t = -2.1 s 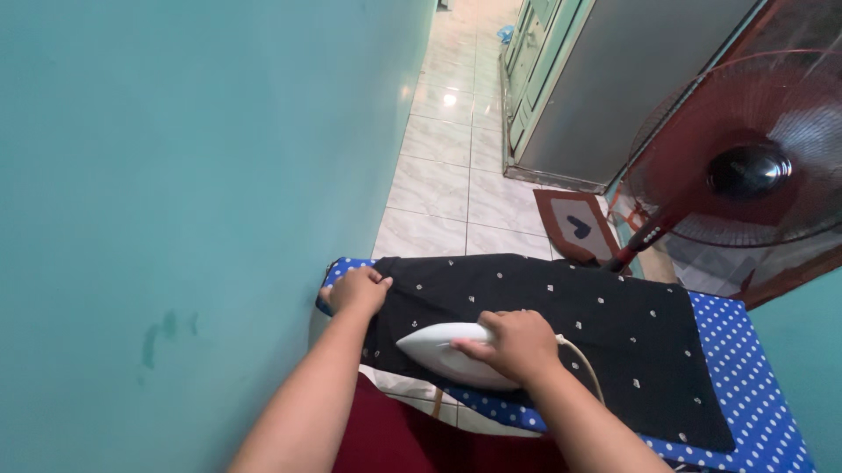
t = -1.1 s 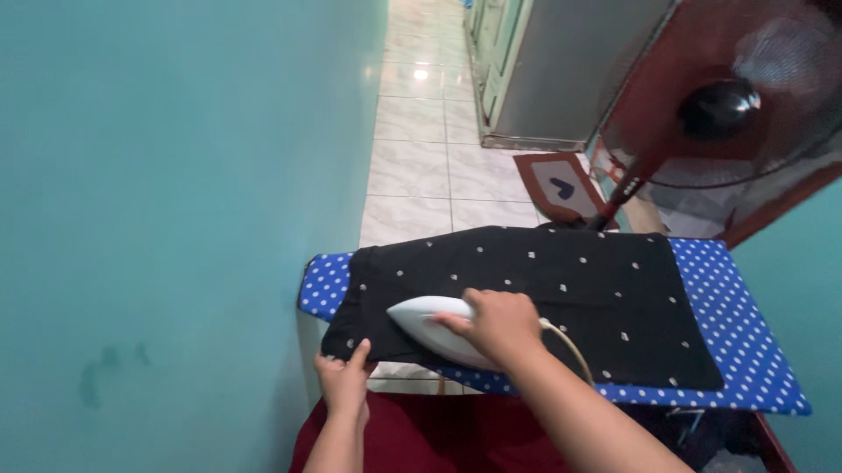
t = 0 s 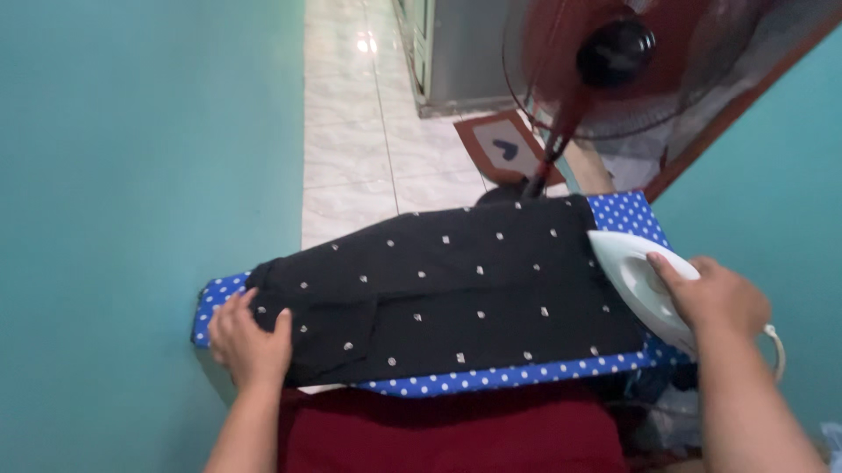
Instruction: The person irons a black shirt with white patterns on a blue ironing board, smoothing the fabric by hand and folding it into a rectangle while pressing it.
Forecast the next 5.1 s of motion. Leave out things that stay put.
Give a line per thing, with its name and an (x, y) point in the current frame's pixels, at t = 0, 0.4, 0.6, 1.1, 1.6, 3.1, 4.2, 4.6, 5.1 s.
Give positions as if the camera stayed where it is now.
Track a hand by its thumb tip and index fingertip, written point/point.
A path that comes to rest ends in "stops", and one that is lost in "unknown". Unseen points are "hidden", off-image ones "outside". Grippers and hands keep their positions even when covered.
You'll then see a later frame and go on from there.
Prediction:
white clothes iron: (653, 289) (589, 336) (616, 315) (549, 324) (538, 334) (522, 322) (663, 281) stops
black shirt with white patterns: (441, 296) (428, 292) (428, 292) (428, 292) (428, 292) (428, 292) (451, 309) (440, 286) (431, 316)
left hand: (285, 315)/(249, 294) (337, 313)/(311, 278) (337, 314)/(310, 280) (336, 314)/(308, 281) (338, 317)/(309, 284) (337, 317)/(309, 284) (324, 259)/(305, 287) (299, 200)/(294, 194) (258, 340)/(289, 318)
right hand: (652, 260)/(691, 272) (588, 331)/(613, 308) (607, 294)/(646, 290) (537, 310)/(576, 307) (531, 330)/(561, 315) (533, 323)/(540, 298) (559, 212)/(567, 204) (582, 194)/(582, 183) (607, 292)/(596, 279)

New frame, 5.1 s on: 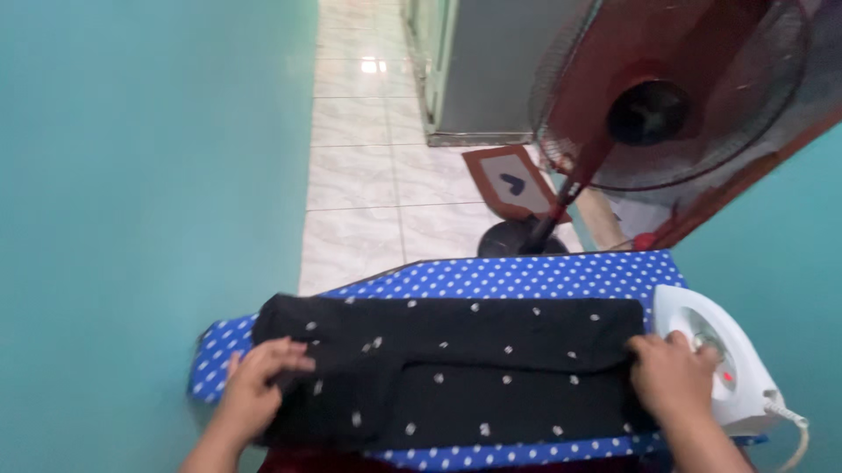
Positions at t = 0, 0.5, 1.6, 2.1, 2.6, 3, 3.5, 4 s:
black shirt with white patterns: (454, 371) (466, 375) (475, 370) (466, 378) (445, 376) (456, 371) (471, 373) (469, 415)
left hand: (272, 389)/(306, 367) (287, 421)/(274, 429) (293, 319)/(268, 315) (294, 315)/(278, 327) (260, 319)/(231, 325) (281, 402)/(217, 418) (351, 374)/(329, 386) outside
right hand: (651, 365)/(638, 348) (653, 380)/(643, 358) (630, 377)/(623, 361) (652, 318)/(648, 305) (598, 304)/(609, 280) (549, 336)/(569, 300) (547, 331)/(567, 294) (546, 330)/(566, 294)

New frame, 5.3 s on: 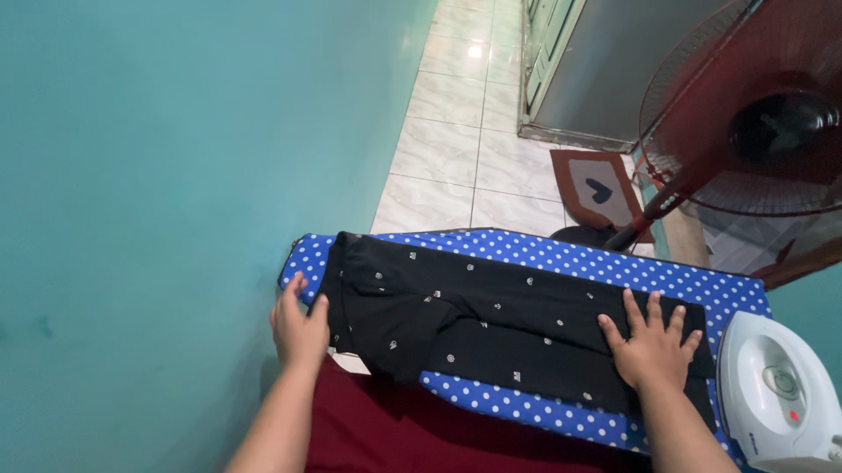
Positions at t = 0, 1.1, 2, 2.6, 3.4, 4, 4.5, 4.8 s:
white clothes iron: (780, 388) (780, 388) (780, 388) (780, 388) (780, 388) (808, 375) (523, 285) (474, 269)
black shirt with white patterns: (510, 328) (504, 322) (511, 329) (500, 335) (507, 320) (502, 331) (497, 322) (492, 321)
left hand: (318, 295)/(299, 276) (346, 256)/(350, 232) (362, 356)/(349, 353) (374, 360)/(382, 366) (365, 340)/(348, 316) (346, 235)/(334, 235) (343, 237)/(338, 230) (342, 237)/(341, 234)
right hand: (601, 320)/(630, 292) (679, 367)/(672, 345) (471, 369)/(479, 350) (429, 357)/(436, 333) (591, 353)/(647, 319) (805, 349)/outside (503, 252)/(538, 251) (457, 243)/(489, 238)

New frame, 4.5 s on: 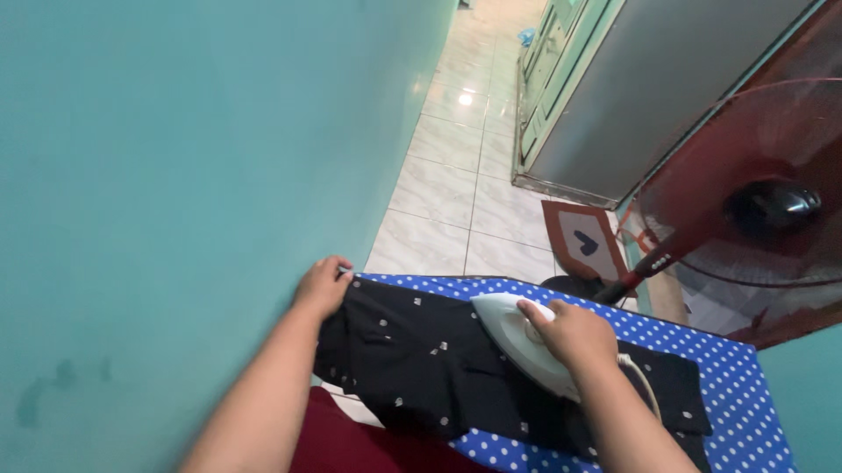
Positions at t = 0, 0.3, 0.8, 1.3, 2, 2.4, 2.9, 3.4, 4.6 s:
white clothes iron: (537, 344) (490, 324) (491, 327) (491, 327) (491, 327) (593, 398) (524, 374) (506, 367) (683, 411)
black shirt with white patterns: (500, 374) (497, 375) (488, 389) (483, 362) (636, 456) (614, 448) (617, 435) stops
left hand: (349, 275)/(345, 267) (350, 275)/(349, 272) (345, 317)/(313, 290) (338, 357)/(288, 352) (456, 400)/(431, 383) (432, 382)/(416, 367) (446, 390)/(438, 391) (447, 395)/(436, 398) (448, 379)/(425, 366)
right hand: (517, 308)/(547, 308) (472, 296)/(500, 292) (682, 370)/(713, 379) (670, 379)/(699, 385) (722, 390)/(755, 375) (561, 352)/(581, 348) (489, 336)/(515, 326) (474, 328)/(501, 315) (645, 353)/(673, 352)

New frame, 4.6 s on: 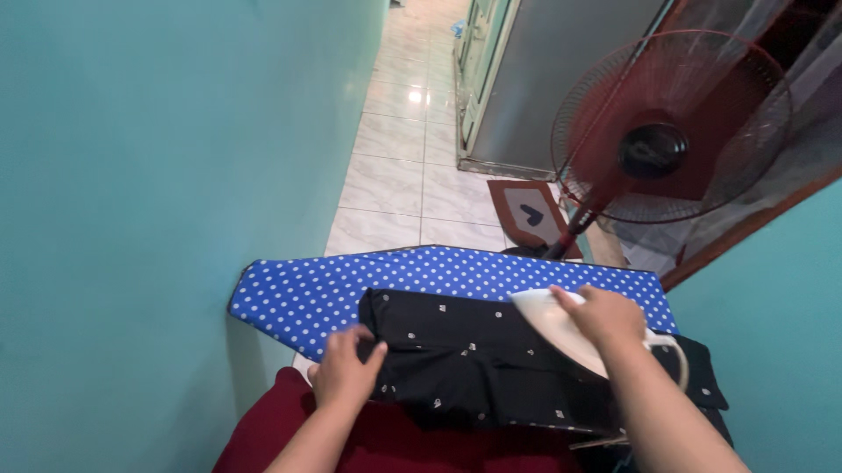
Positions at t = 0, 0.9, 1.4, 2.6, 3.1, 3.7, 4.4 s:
white clothes iron: (574, 328) (547, 336) (561, 358) (653, 341) (643, 342) (634, 336) (642, 348)
black shirt with white patterns: (533, 365) (483, 357) (466, 355) stops
left hand: (380, 343)/(360, 336) (321, 286)/(301, 281) (402, 311)/(376, 276) (388, 306)/(366, 271) (369, 308)/(347, 273) (451, 363)/(444, 338) (387, 298)/(369, 265)
right hand: (553, 291)/(582, 289) (521, 305)/(549, 300) (539, 341)/(561, 337) (640, 304)/(666, 313) (627, 303)/(656, 309) (616, 298)/(641, 309) (624, 309)/(649, 317)

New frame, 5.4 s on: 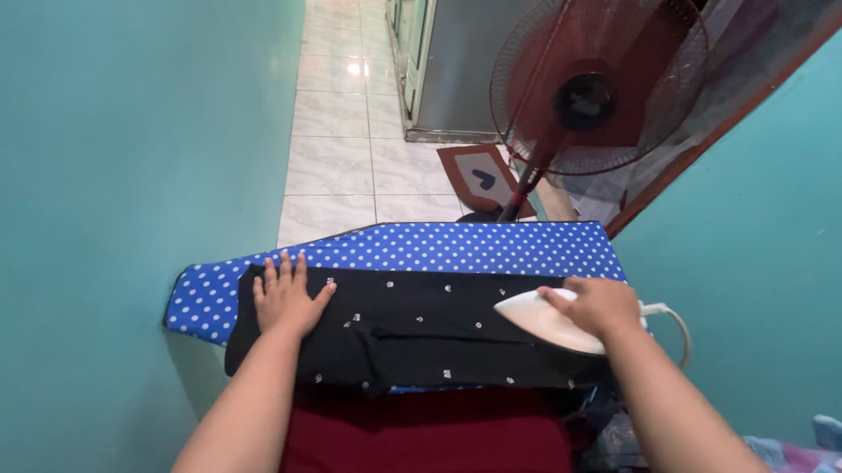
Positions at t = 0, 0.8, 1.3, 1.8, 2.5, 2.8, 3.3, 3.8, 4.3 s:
white clothes iron: (563, 319) (537, 320) (550, 327) (550, 327) (550, 327) (553, 322) (354, 288) (289, 310) (288, 324)
left hand: (333, 287)/(296, 254) (324, 285)/(284, 254) (228, 269)/(259, 259) (292, 298)/(285, 287) (271, 314)/(256, 296) (270, 273)/(248, 264) (260, 320)/(244, 323) (270, 330)/(257, 325) (241, 333)/(229, 333)
right hand: (540, 292)/(566, 288) (519, 293)/(546, 290) (394, 374)/(364, 369) (370, 301)/(390, 272) (414, 307)/(437, 265) (549, 314)/(592, 307) (374, 266)/(402, 262) (303, 290)/(338, 271) (306, 310)/(339, 284)

